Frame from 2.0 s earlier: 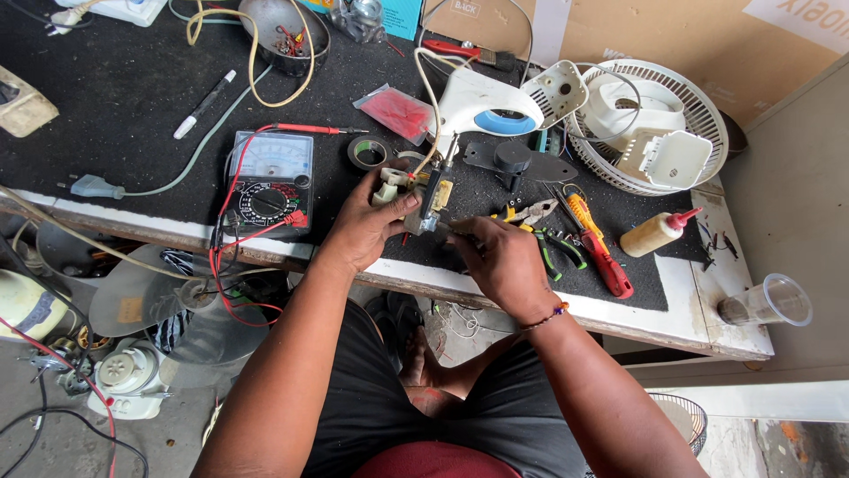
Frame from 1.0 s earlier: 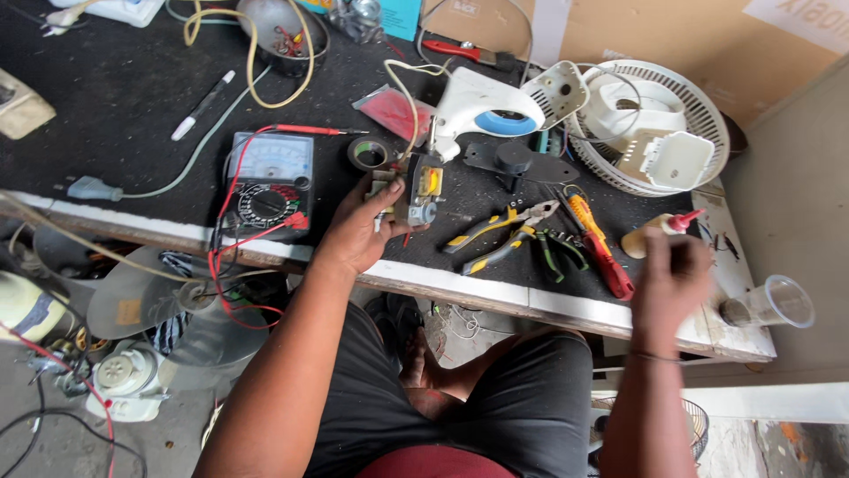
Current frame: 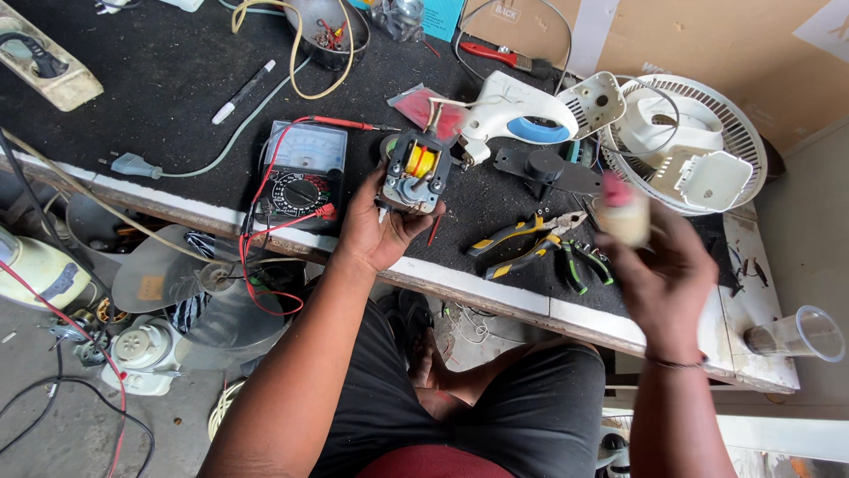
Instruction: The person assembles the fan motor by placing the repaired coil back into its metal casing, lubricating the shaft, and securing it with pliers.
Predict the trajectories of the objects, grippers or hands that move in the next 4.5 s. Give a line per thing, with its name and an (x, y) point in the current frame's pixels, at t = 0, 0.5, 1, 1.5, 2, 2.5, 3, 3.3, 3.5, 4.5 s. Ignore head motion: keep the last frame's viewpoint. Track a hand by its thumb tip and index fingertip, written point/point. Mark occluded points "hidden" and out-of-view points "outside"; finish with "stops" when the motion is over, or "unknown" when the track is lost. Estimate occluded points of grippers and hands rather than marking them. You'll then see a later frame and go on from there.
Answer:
fan motor with yellow coil: (415, 173) (409, 178) (405, 180) (404, 178) (403, 178) (404, 172) (428, 169) (424, 177) (426, 177) (448, 186)
oil bottle with red nozzle: (621, 215) (488, 177) (482, 169) (482, 166) (480, 164) (563, 164) (731, 262) (706, 250) (689, 249) (689, 249)
left hand: (383, 168)/(424, 174) (377, 169)/(422, 173) (376, 169)/(420, 171) (375, 168)/(417, 169) (374, 168)/(415, 167) (375, 167)/(420, 169) (387, 160)/(433, 169) (387, 169)/(425, 175) (396, 177)/(420, 178) (441, 201)/(423, 152)
right hand: (603, 244)/(638, 203) (501, 194)/(495, 154) (493, 178)/(481, 146) (498, 170)/(473, 142) (497, 168)/(474, 138) (539, 198)/(571, 149) (682, 262)/(714, 259) (661, 264)/(696, 255) (685, 268)/(714, 262) (495, 216)/(489, 214)

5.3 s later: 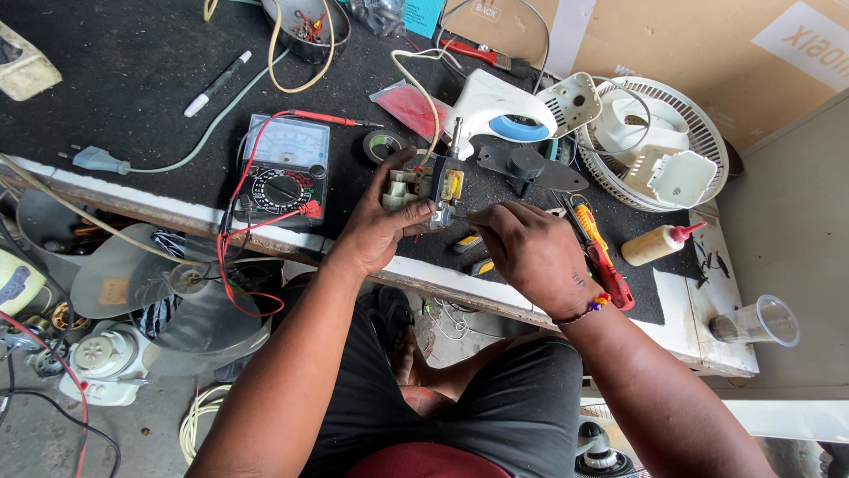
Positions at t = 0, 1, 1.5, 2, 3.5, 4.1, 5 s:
fan motor with yellow coil: (435, 191) (439, 198) (438, 196) (443, 202) (447, 212) stops
left hand: (434, 209)/(411, 151) (445, 216)/(420, 151) (445, 217)/(421, 152) (445, 224)/(423, 155) (450, 232)/(428, 156) stops
right hand: (475, 226)/(476, 224) (483, 210)/(483, 265) (475, 235)/(476, 231) (475, 227)/(478, 262) (471, 250)/(479, 244) (481, 242)/(483, 255) (483, 247)/(482, 266)

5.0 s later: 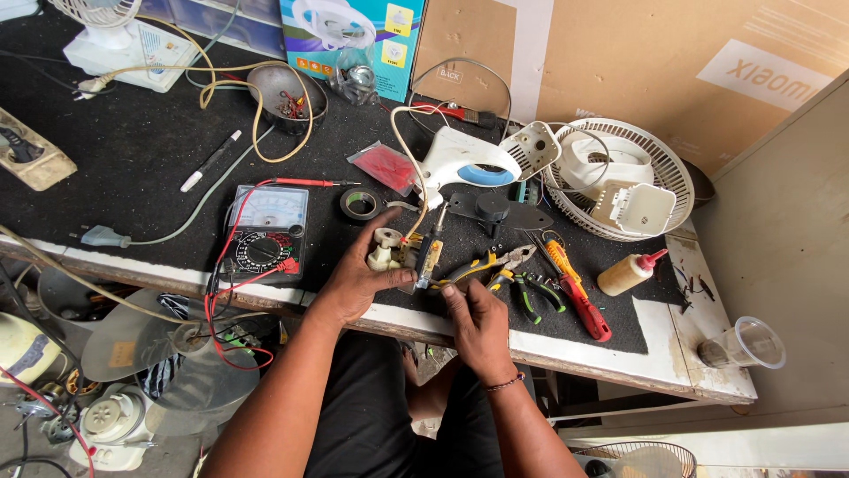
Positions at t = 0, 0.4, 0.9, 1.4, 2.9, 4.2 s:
beige motor cable: (411, 157) (411, 157) (411, 157) (411, 157) (411, 157) (433, 155)
left hand: (417, 280)/(396, 212) (416, 280)/(396, 213) (417, 279)/(398, 212) (419, 280)/(399, 212) (419, 275)/(397, 210) (433, 285)/(399, 211)
right hand: (451, 288)/(453, 306) (454, 286)/(456, 302) (457, 284)/(455, 302) (452, 284)/(455, 306) (446, 278)/(451, 300) (428, 194)/(426, 189)

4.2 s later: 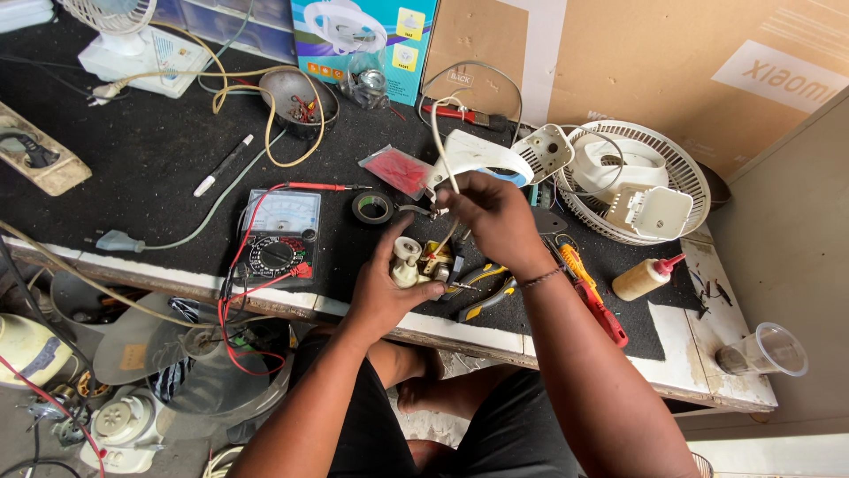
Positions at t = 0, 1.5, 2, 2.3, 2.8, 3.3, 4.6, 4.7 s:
white and blue plastic fan base: (475, 159) (475, 159) (475, 159) (477, 164) (478, 164) (482, 133) (301, 173) (291, 188)
beige motor cable: (443, 159) (496, 269) (493, 264) (492, 262) (491, 265) (487, 260) stops
left hand: (446, 291)/(410, 216) (427, 292)/(403, 235) (407, 226)/(404, 200) (429, 180)/(432, 164) (460, 190)/(433, 162) (460, 163)/(434, 148) (352, 212)/(370, 201) (347, 220)/(367, 213)
right hand: (440, 199)/(438, 194) (524, 286)/(516, 275) (520, 284)/(513, 273) (516, 284)/(510, 273) (513, 286)/(507, 274) (512, 285)/(507, 274) (517, 277)/(518, 253) (514, 274)/(519, 247)

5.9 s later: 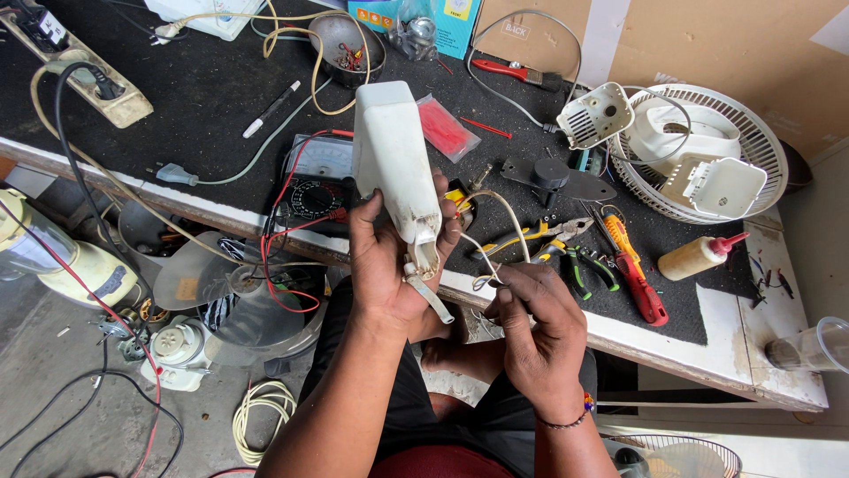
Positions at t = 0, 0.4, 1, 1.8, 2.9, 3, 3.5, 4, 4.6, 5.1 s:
white and blue plastic fan base: (395, 162) (394, 166) (401, 160) (476, 226) (489, 231) (487, 231) (499, 238) (497, 231) (397, 191) (300, 184)
beige motor cable: (515, 222) (514, 222) (520, 226) (530, 227) (534, 219) (533, 218) (533, 225) (533, 222) (538, 237) (533, 231)
left hand: (380, 197)/(425, 171) (379, 201)/(427, 175) (395, 204)/(440, 171) (467, 294)/(531, 259) (466, 267)/(552, 252) (468, 267)/(548, 257) (478, 258)/(536, 280) (462, 240)/(538, 248) (387, 218)/(463, 186) (304, 213)/(384, 168)
right hand: (507, 292)/(495, 276) (489, 300)/(483, 285) (484, 295)/(481, 276) (555, 274)/(556, 265) (551, 261)/(564, 255) (557, 262)/(569, 257) (561, 264)/(579, 256) (567, 262)/(573, 255) (625, 264)/(624, 260) (610, 275)/(617, 269)

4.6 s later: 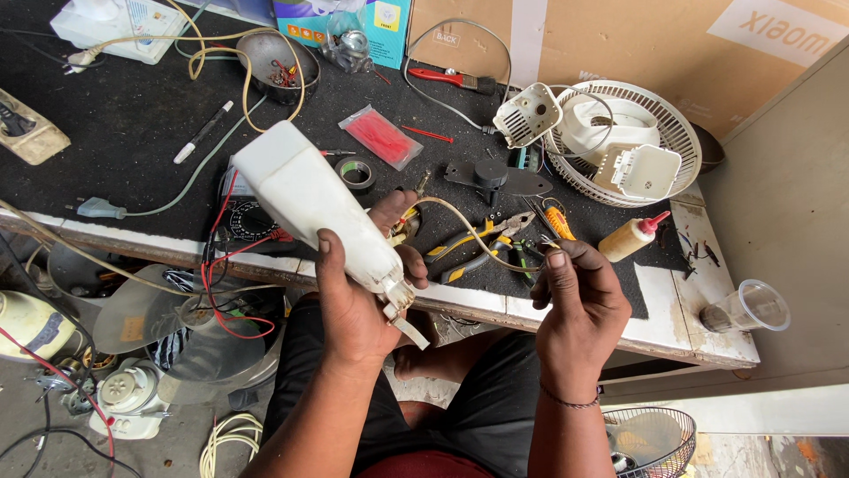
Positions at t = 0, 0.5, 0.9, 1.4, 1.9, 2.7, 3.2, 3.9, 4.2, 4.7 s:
white and blue plastic fan base: (318, 206) (214, 208) (306, 216) (308, 220) (315, 222) (324, 220) (335, 215) (349, 210) (359, 204) (386, 188)
beige motor cable: (476, 236) (469, 231) (449, 228) (448, 232) (452, 232) (456, 234) (456, 235) (464, 238) (462, 236) hidden
left hand: (317, 233)/(396, 194) (229, 236)/(314, 183) (296, 236)/(389, 201) (312, 249)/(396, 207) (330, 256)/(399, 211) (333, 250)/(407, 210) (336, 242)/(414, 208) (356, 248)/(428, 210) (396, 253)/(429, 205) (452, 282)/(449, 218)
right hand: (556, 253)/(555, 250) (543, 265)/(548, 259) (449, 298)/(450, 293) (424, 307)/(430, 303) (432, 300)/(431, 288) (438, 304)/(425, 283) (435, 308)/(436, 291) (447, 314)/(451, 286) (453, 305)/(463, 288) (461, 291)/(474, 278)

